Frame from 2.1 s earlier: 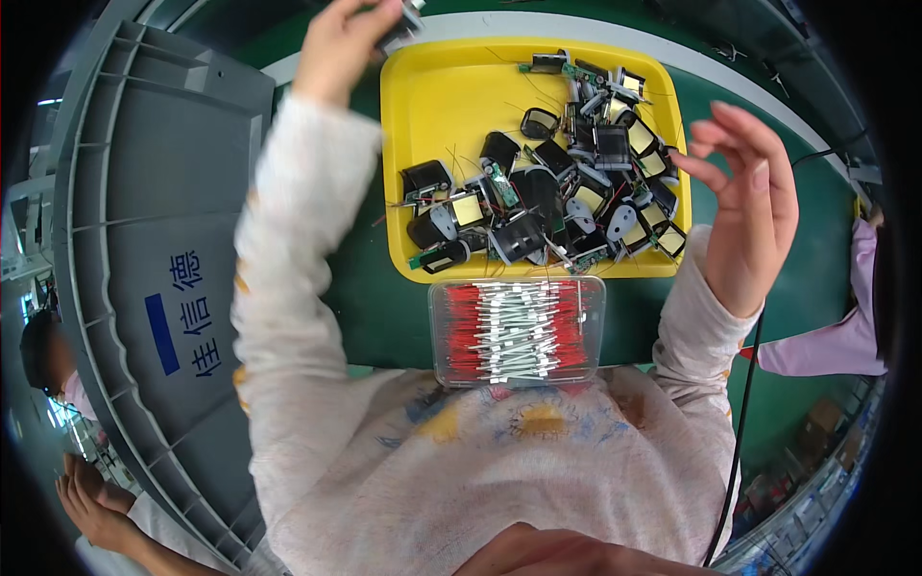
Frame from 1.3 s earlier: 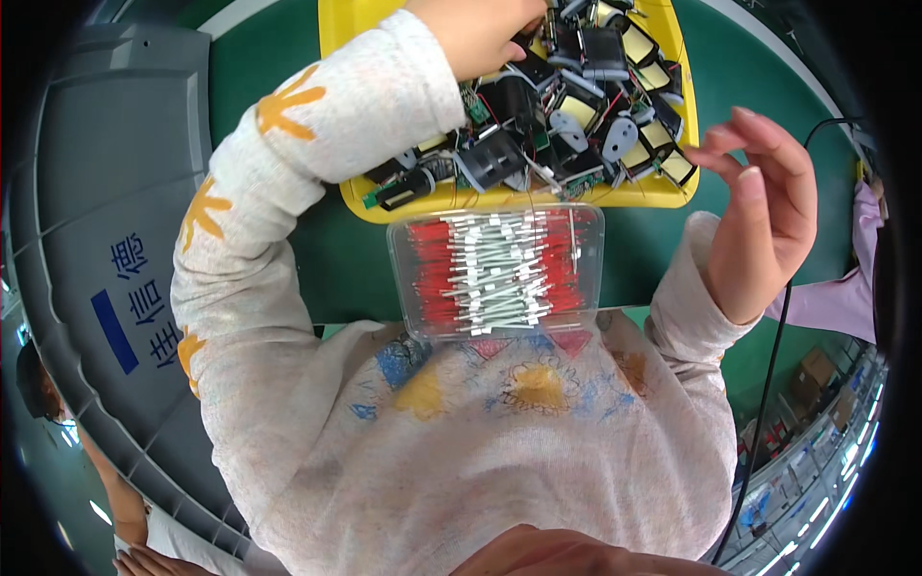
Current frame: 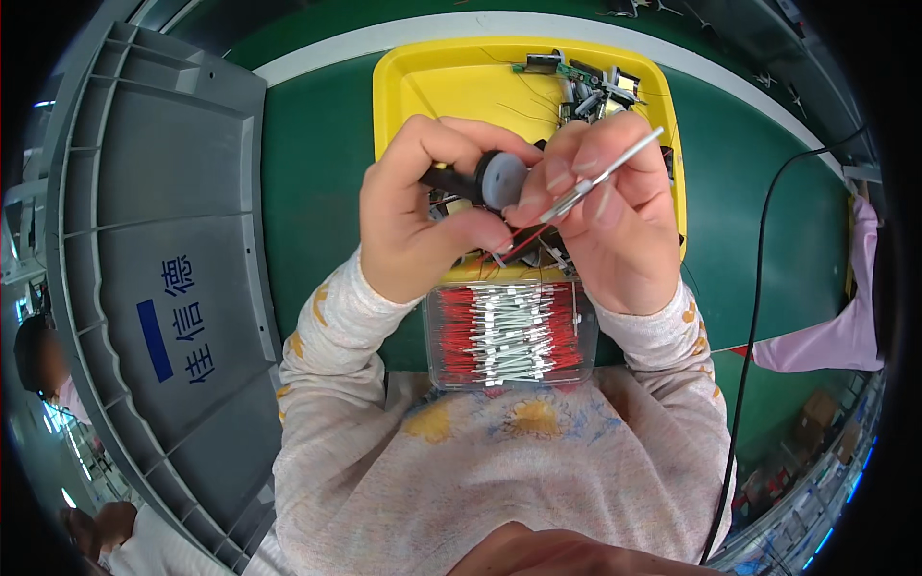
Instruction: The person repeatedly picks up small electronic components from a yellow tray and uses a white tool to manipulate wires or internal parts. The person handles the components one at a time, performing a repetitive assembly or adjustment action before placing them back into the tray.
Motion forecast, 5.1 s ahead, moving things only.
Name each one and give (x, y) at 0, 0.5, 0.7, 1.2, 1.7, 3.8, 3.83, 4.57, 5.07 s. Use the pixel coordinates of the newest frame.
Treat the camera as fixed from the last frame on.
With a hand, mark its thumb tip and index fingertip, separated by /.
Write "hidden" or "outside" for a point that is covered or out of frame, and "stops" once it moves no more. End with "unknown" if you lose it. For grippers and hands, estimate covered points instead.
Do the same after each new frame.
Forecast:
black component with grey cap: (484, 180) (497, 207) (485, 213) (484, 212) (476, 208) (462, 213) (461, 213) (465, 223) (464, 228)
white rod with red wires: (583, 189) (631, 282) (586, 291) (596, 273) (578, 268) (573, 279) (573, 280) (598, 248) (599, 241)
left hand: (528, 242)/(475, 178) (511, 272)/(474, 162) (504, 281)/(465, 166) (519, 256)/(470, 166) (517, 250)/(464, 167) (513, 266)/(449, 183) (513, 265)/(449, 182) (518, 270)/(457, 195) (516, 279)/(459, 200)
right hand: (609, 201)/(591, 157) (603, 290)/(675, 271) (566, 303)/(635, 297) (575, 280)/(633, 256) (559, 274)/(615, 252) (545, 289)/(620, 270) (545, 289)/(618, 270) (578, 267)/(635, 226) (579, 263)/(631, 222)

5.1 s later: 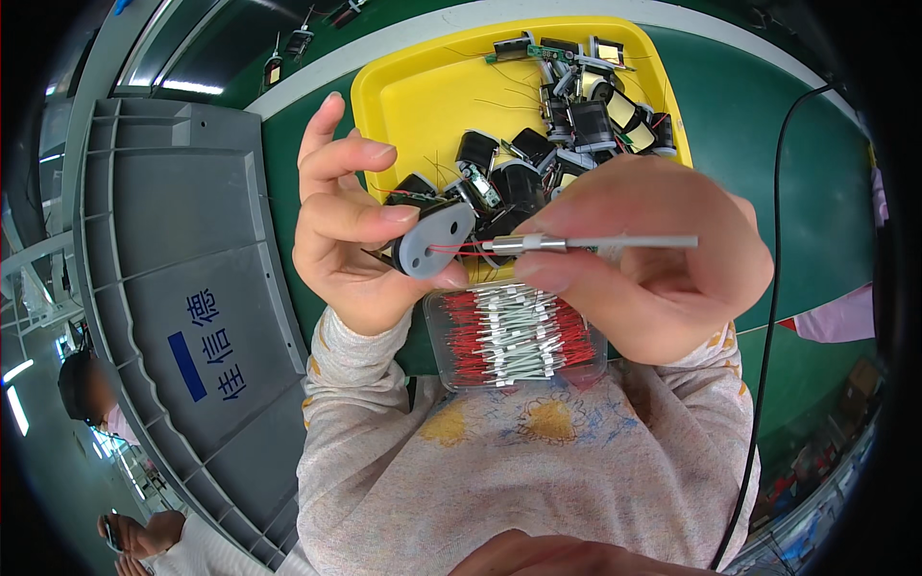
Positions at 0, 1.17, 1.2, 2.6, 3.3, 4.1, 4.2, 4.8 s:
black component with grey cap: (431, 239) (439, 263) (438, 264) (452, 221) (473, 181) (344, 32) (339, 27) hidden
white rod with red wires: (539, 243) (482, 259) (481, 259) (494, 204) (501, 115) (317, 25) hidden hidden
left hand: (481, 286)/(404, 219) (477, 276)/(438, 228) (477, 276)/(437, 229) (488, 244)/(456, 166) (486, 208)/(452, 150) (328, 10)/(326, 11) (331, 17)/(317, 16) (478, 154)/(479, 132)
right hand: (526, 268)/(566, 218) (541, 279)/(506, 246) (540, 281)/(504, 249) (514, 205)/(508, 191) (481, 159)/(490, 140) (759, 117)/(710, 39) (762, 135)/(727, 56) (563, 296)/(553, 246)

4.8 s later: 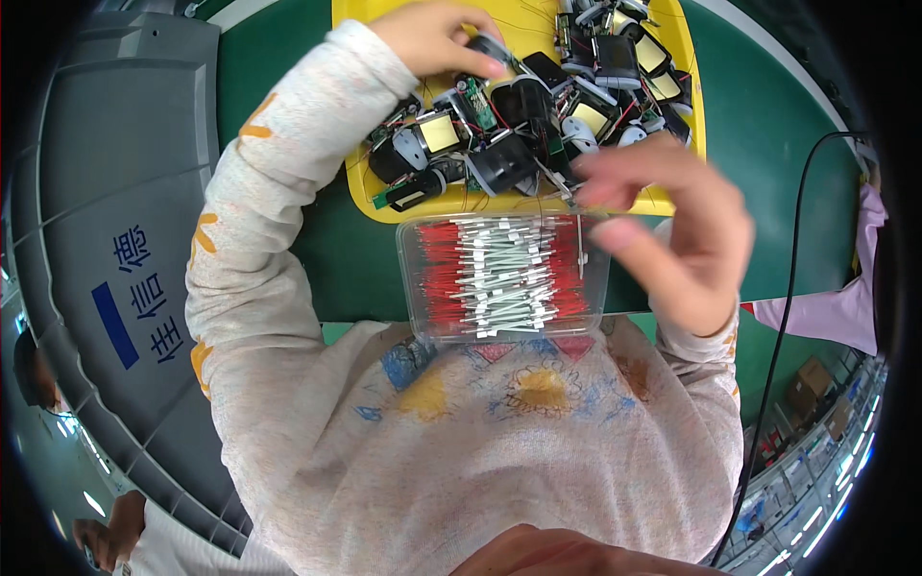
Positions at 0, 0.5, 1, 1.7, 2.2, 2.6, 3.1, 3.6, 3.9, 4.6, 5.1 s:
black component with grey cap: (490, 55) outside outside outside hidden hidden (519, 80) hidden hidden outside hidden
white rod with red wires: hidden hidden hidden (599, 222) (708, 35) (721, 28) (681, 76) (792, 122) (718, 210) (641, 203) (648, 187)
left hand: (482, 72)/(484, 51) (480, 20)/outside (491, 80)/outside (483, 89)/outside (493, 99)/outside (483, 180)/(475, 43) (496, 276)/(543, 151) (523, 150)/(496, 25) (520, 138)/(468, 25) (475, 115)/(437, 42) (469, 93)/(451, 40)
right hand: (599, 233)/(595, 172) (505, 251)/(495, 233) (510, 263)/(503, 245) (577, 262)/(596, 217) (696, 42)/(707, 1) (719, 42)/(723, 13) (652, 89)/(653, 64) (797, 142)/(811, 96) (674, 236)/(782, 210) (598, 210)/(735, 207) (609, 214)/(746, 187)

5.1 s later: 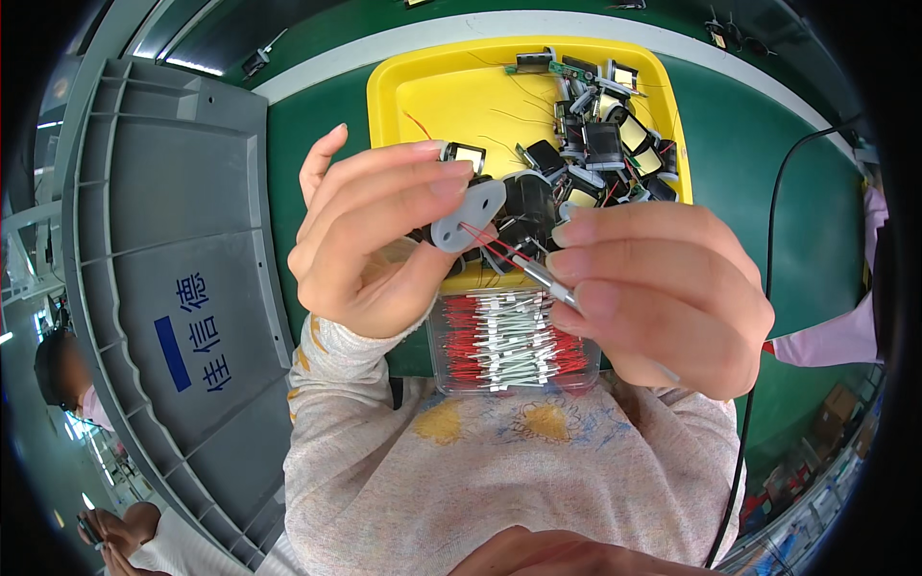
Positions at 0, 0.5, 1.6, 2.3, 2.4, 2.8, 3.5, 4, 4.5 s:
black component with grey cap: (464, 217) (461, 225) (459, 233) (457, 242) (459, 241) (479, 256) (466, 159) (478, 185) (415, 76)
white rod with red wires: (558, 289) (544, 300) (530, 301) (526, 233) (522, 231) (514, 257) (531, 136) (538, 162) (417, 26)
left hand: (464, 212)/(445, 186) (483, 233)/(434, 185) (476, 239)/(439, 191) (497, 253)/(459, 203) (496, 254)/(462, 207) (497, 284)/(476, 227) (492, 192)/(479, 120) (509, 215)/(479, 149) (404, 71)/(393, 45)
right hand: (545, 303)/(611, 286) (531, 317)/(584, 318) (537, 324)/(573, 320) (557, 248)/(553, 211) (554, 246)/(551, 210) (590, 302)/(541, 255) (558, 164)/(547, 124) (521, 175)/(519, 153) (734, 88)/(687, 46)

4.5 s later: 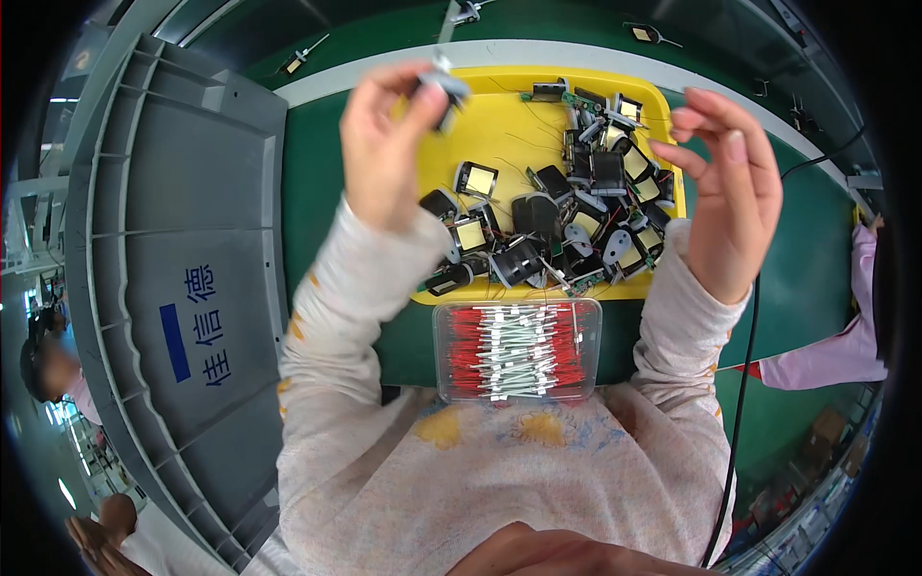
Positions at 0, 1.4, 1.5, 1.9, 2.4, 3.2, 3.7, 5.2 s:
black component with grey cap: (477, 180) (488, 167) (489, 166) (502, 172) (509, 202) (520, 284) (520, 258) (498, 260)
white rod with red wires: hidden hidden hidden (598, 327) (615, 208) (585, 228) (690, 192) (603, 297)
left hand: (429, 93)/(419, 66) (463, 144)/(459, 110) (469, 158)/(466, 121) (463, 161)/(482, 139) (516, 242)/(481, 197) (521, 314)/(524, 275) (526, 300)/(490, 258) (532, 291)/(485, 228)
right hand: (727, 127)/(689, 89) (527, 371)/(523, 361) (519, 375)/(514, 363) (602, 282)/(599, 261) (651, 139)/(619, 124) (587, 244)/(577, 150) (686, 205)/(691, 163) (590, 301)/(635, 284)

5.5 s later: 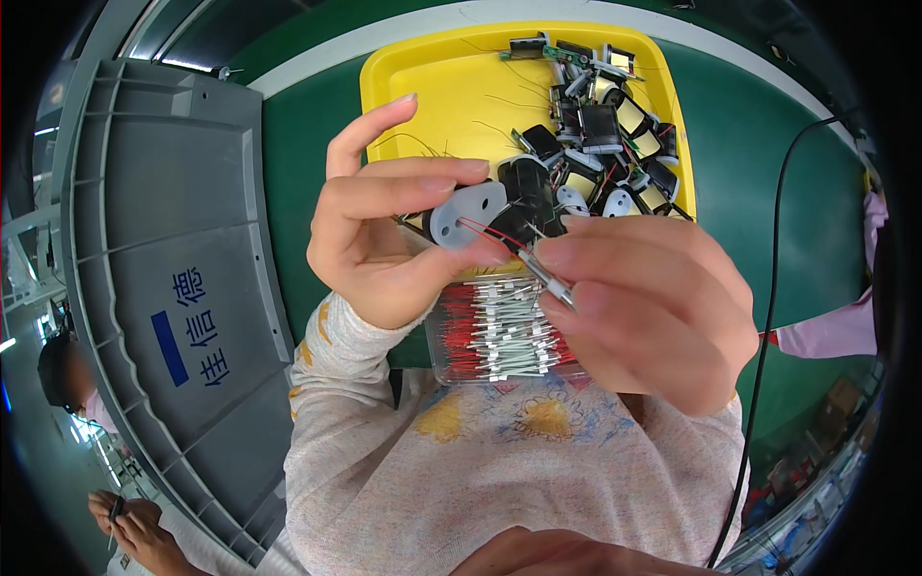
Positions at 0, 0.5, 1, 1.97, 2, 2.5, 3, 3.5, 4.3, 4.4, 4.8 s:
white rod with red wires: (553, 285) (537, 292) (534, 285) (544, 244) (545, 244) (535, 264) (545, 263) (544, 262) (511, 204) (519, 196) (516, 223)
left hand: (509, 244)/(440, 186) (511, 244)/(435, 182) (508, 247)/(438, 185) (506, 240)/(439, 175) (506, 240)/(441, 176) (505, 245)/(439, 177) (507, 244)/(444, 186) (507, 252)/(448, 190) (511, 241)/(476, 163) (511, 241)/(480, 162) (485, 244)/(474, 194)
right hand: (536, 293)/(598, 296) (541, 294)/(579, 296) (541, 303)/(569, 294) (569, 251)/(590, 236) (570, 251)/(591, 236) (553, 286)/(567, 268) (565, 267)/(590, 259) (562, 269)/(586, 256) (549, 215)/(544, 194) (552, 204)/(547, 179) (564, 248)/(541, 214)

